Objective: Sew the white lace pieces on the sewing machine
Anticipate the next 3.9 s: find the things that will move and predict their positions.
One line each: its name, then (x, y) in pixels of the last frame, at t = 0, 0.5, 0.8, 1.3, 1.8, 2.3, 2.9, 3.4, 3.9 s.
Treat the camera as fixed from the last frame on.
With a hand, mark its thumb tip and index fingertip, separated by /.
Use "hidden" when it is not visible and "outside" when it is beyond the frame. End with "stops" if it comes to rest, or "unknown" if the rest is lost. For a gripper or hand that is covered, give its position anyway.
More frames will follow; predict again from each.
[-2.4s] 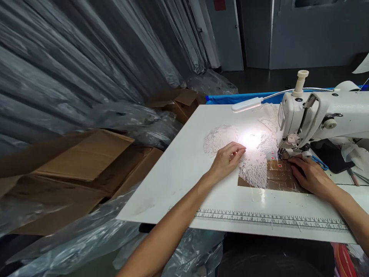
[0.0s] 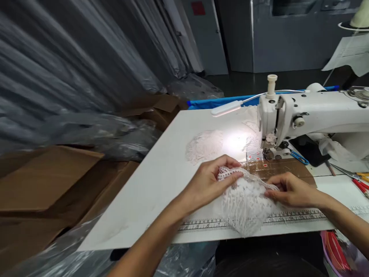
white lace piece: (245, 202) (250, 174) (251, 172) (259, 173) (259, 172) (257, 167) (260, 169) (259, 167) (257, 164)
left hand: (241, 171)/(239, 167) (260, 148)/(261, 150) (258, 143)/(261, 147) (260, 176)/(265, 164) (260, 171)/(263, 170) (263, 173)/(265, 174) stops
right hand: (260, 193)/(264, 200) (267, 165)/(269, 168) (270, 158)/(275, 170) (269, 166)/(269, 166) (268, 172)/(265, 169) (275, 165)/(270, 167) (268, 170)/(261, 162) (277, 165)/(269, 162) (274, 175)/(264, 173)

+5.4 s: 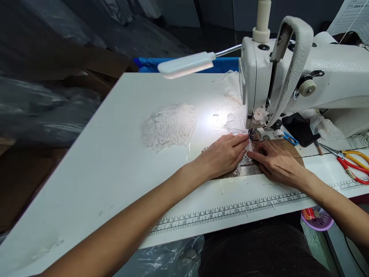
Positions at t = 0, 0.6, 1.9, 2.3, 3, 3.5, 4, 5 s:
white lace piece: (241, 139) (242, 139) (240, 132) (240, 131) (237, 128) (237, 127) (236, 129) (237, 130)
left hand: (245, 151)/(252, 143) (244, 150)/(251, 141) (246, 148)/(250, 143) (245, 148)/(250, 144) (246, 142)/(249, 136) (246, 138)/(247, 134) (249, 145)/(250, 145) (250, 143)/(248, 146)
right hand: (260, 158)/(248, 155) (259, 158)/(247, 154) (259, 156)/(247, 150) (259, 155)/(246, 150) (258, 151)/(247, 143) (267, 145)/(256, 143) (263, 147)/(255, 144) (261, 147)/(251, 142)

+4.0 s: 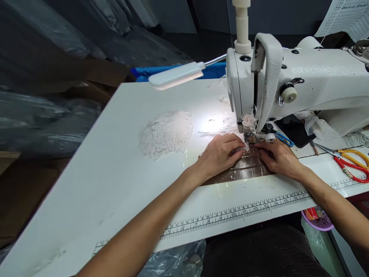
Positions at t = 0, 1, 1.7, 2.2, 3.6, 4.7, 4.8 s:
left hand: (245, 148)/(245, 149) (245, 146)/(244, 150) (244, 154)/(246, 151) stops
right hand: (258, 150)/(251, 147) (256, 150)/(247, 146) (268, 141)/(259, 141) (262, 147)/(251, 144) (254, 154)/(245, 148) (259, 134)/(265, 148) (259, 135)/(263, 149)

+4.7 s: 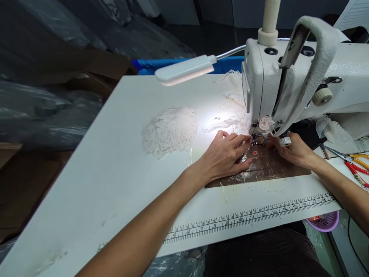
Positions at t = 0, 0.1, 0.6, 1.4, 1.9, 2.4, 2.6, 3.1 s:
white lace piece: (236, 131) (236, 131) (234, 130) (231, 155) (229, 158) stops
small white label: hidden hidden hidden hidden hidden (235, 123) (234, 124) (245, 138)
left hand: (251, 157)/(252, 144) (251, 157)/(252, 145) (250, 157)/(250, 139) (240, 135)/(236, 140) (237, 135)/(235, 141) (231, 133)/(228, 141) (229, 134)/(225, 145) (238, 139)/(239, 137)
right hand: (268, 135)/(274, 150) (269, 136)/(272, 151) (273, 141)/(277, 150) (274, 142)/(278, 150) (273, 142)/(281, 151) (273, 146)/(271, 152) (273, 147)/(268, 151) (281, 137)/(275, 140)

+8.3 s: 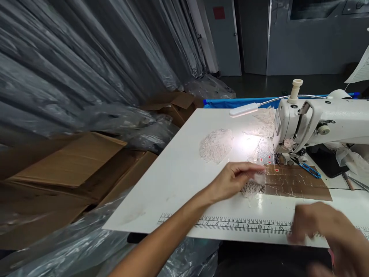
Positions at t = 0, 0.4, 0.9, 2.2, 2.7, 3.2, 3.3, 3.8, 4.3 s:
white lace piece: (254, 183) (260, 237) (256, 190) (258, 188) (261, 189) (259, 188) (257, 181) (259, 176) (268, 171)
left hand: (254, 175)/(267, 175) (263, 201)/(277, 214) (255, 169)/(256, 166) (268, 171)/(273, 174) (275, 170)/(273, 174) (273, 165)/(268, 173) (274, 164)/(269, 170) (272, 153)/(269, 158) (271, 189)/(272, 185)
right hand: (296, 250)/(275, 220) (286, 227)/(270, 209) (275, 172)/(271, 172) (285, 171)/(283, 171) (273, 178)/(271, 178) (270, 181)/(275, 186) (268, 180)/(273, 184) (279, 179)/(270, 177) (287, 166)/(277, 168)

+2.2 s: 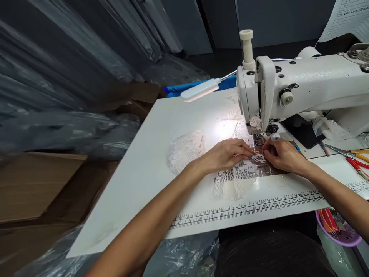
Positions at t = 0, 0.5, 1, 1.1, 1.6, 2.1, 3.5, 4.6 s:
white lace piece: (238, 175) (240, 175) (237, 175) (234, 169) (238, 163) (244, 156) (241, 151) (242, 151)
left hand: (246, 156)/(252, 158) (252, 153)/(252, 158) (248, 149)/(245, 158) (250, 148)/(247, 154) (249, 136)/(248, 141) (249, 174)/(251, 169) (250, 166)/(252, 163) (251, 163)/(251, 165)
right hand: (264, 152)/(263, 153) (251, 162)/(250, 162) (247, 166)/(254, 170) (245, 166)/(252, 168) (258, 161)/(250, 162) (265, 147)/(256, 150) (263, 155)/(252, 153) (266, 152)/(254, 150)

